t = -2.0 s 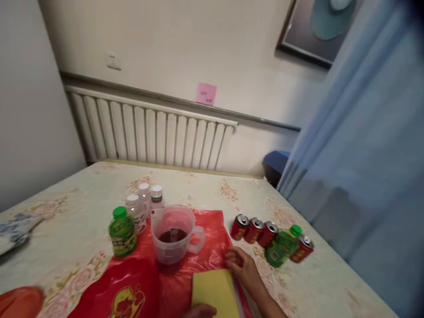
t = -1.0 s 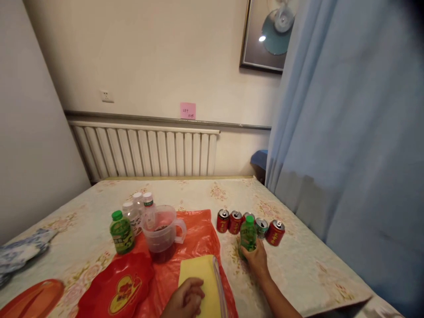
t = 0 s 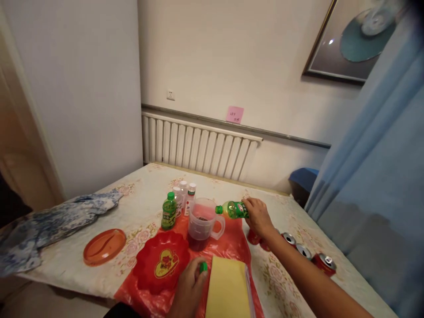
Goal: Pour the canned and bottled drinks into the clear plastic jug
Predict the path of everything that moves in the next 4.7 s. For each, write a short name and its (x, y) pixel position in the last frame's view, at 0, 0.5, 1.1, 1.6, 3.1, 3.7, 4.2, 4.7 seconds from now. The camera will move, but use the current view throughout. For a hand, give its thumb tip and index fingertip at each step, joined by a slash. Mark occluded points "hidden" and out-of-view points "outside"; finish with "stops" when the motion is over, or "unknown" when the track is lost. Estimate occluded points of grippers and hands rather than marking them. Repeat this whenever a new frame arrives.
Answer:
green plastic tea bottle: (235, 210) (225, 202) (222, 201) (223, 201) (226, 268) (208, 276) (181, 224) (184, 212)
green bottle cap: (203, 267) (194, 268) (191, 266) (191, 262) (210, 257) (195, 255) (175, 197) hidden
left hand: (205, 270)/(208, 264) (197, 274)/(201, 263) (192, 271)/(197, 259) (192, 268)/(197, 255) (209, 263)/(215, 255) (193, 263)/(199, 256) (172, 213)/(178, 208) (185, 198)/(189, 195)
right hand: (250, 213)/(242, 202) (233, 194)/(228, 192) (225, 192)/(221, 191) (227, 193)/(223, 192) (234, 283)/(227, 270) (220, 294)/(220, 260) (230, 296)/(228, 280) (231, 295)/(225, 286)

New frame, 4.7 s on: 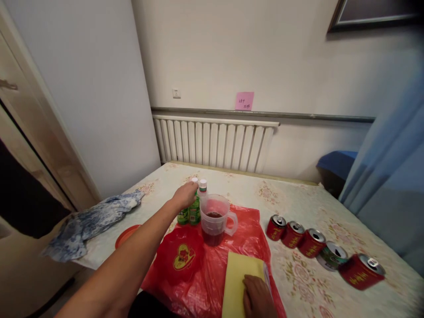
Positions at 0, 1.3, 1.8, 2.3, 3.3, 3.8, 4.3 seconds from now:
red drink can: (362, 271) (362, 271) (357, 272) (352, 274) (245, 201) (229, 197) (226, 197)
left hand: (193, 195)/(198, 192) (226, 246)/(229, 239) unknown
right hand: (248, 291)/(241, 282) (269, 290)/(265, 276) unknown

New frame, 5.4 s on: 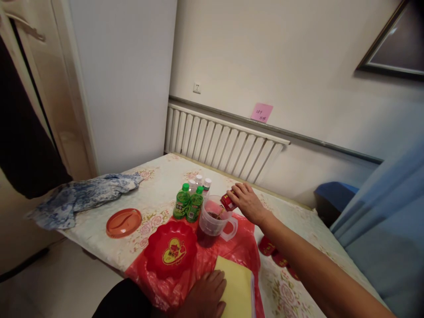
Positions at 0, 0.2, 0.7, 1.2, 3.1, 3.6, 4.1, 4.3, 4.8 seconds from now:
red drink can: (229, 201) (229, 201) (229, 202) (244, 209) (216, 199) stops
green drink can: (322, 278) (322, 278) (322, 278) (322, 278) (322, 278) (321, 281) (320, 284) (314, 288) (262, 220)
right hand: (233, 198)/(228, 193) (233, 198)/(227, 193) (235, 200)/(229, 193) (243, 218)/(247, 203) (278, 268)/(278, 262) unknown

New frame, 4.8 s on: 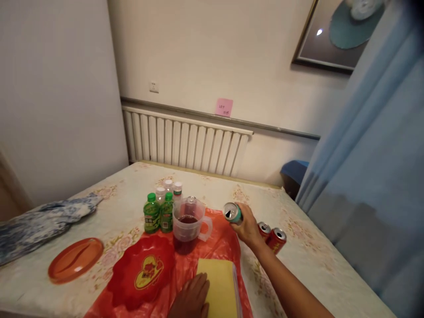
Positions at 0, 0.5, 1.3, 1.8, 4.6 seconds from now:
green drink can: (233, 213) (203, 203) (196, 206) (194, 207) (204, 211)
left hand: (199, 299)/(209, 283) (206, 304)/(209, 285) (206, 306)/(209, 285) (206, 307)/(210, 285) unknown
right hand: (234, 221)/(234, 205) (209, 203)/(201, 194) (198, 204)/(190, 201) (196, 205)/(189, 203) (273, 247)/(277, 238)

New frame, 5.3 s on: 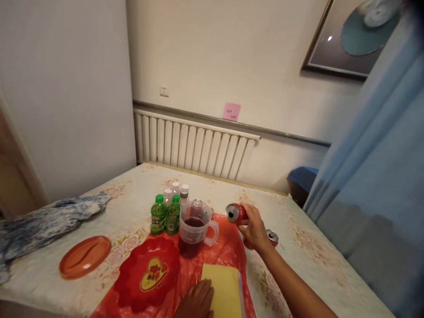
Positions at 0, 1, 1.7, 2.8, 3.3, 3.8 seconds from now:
red drink can: (237, 214) (207, 207) (206, 208) (211, 206) (222, 214) (220, 215)
left hand: (207, 303)/(214, 289) (211, 310)/(214, 291) (210, 311)/(214, 292) (211, 312)/(214, 292) (213, 306)/(212, 291) (210, 305)/(212, 291)
right hand: (242, 223)/(240, 205) (216, 205)/(206, 199) (214, 204)/(205, 198) (217, 211)/(212, 197) (221, 220)/(223, 211) (220, 224)/(224, 215)

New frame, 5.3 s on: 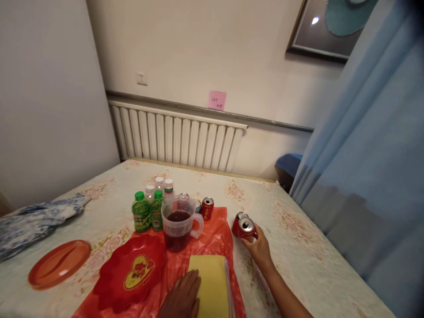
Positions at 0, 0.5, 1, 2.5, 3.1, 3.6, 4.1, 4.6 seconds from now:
red drink can: (247, 230) (204, 203) (191, 205) (198, 201) (220, 212) stops
red drink can with dark rim: (238, 223) (238, 223) (238, 223) (238, 223) (238, 223) (238, 223) (241, 224) (230, 209)
left hand: (190, 295)/(201, 279) (197, 297)/(200, 281) (200, 302)/(200, 283) (198, 303)/(200, 282) (199, 301)/(201, 282) (194, 296)/(200, 281) stops
right hand: (243, 236)/(249, 222) (213, 208)/(208, 193) (200, 200)/(193, 192) (203, 205)/(197, 191) (216, 215)/(220, 208) (221, 221)/(227, 213) (237, 229)/(242, 218) (226, 215)/(229, 202)

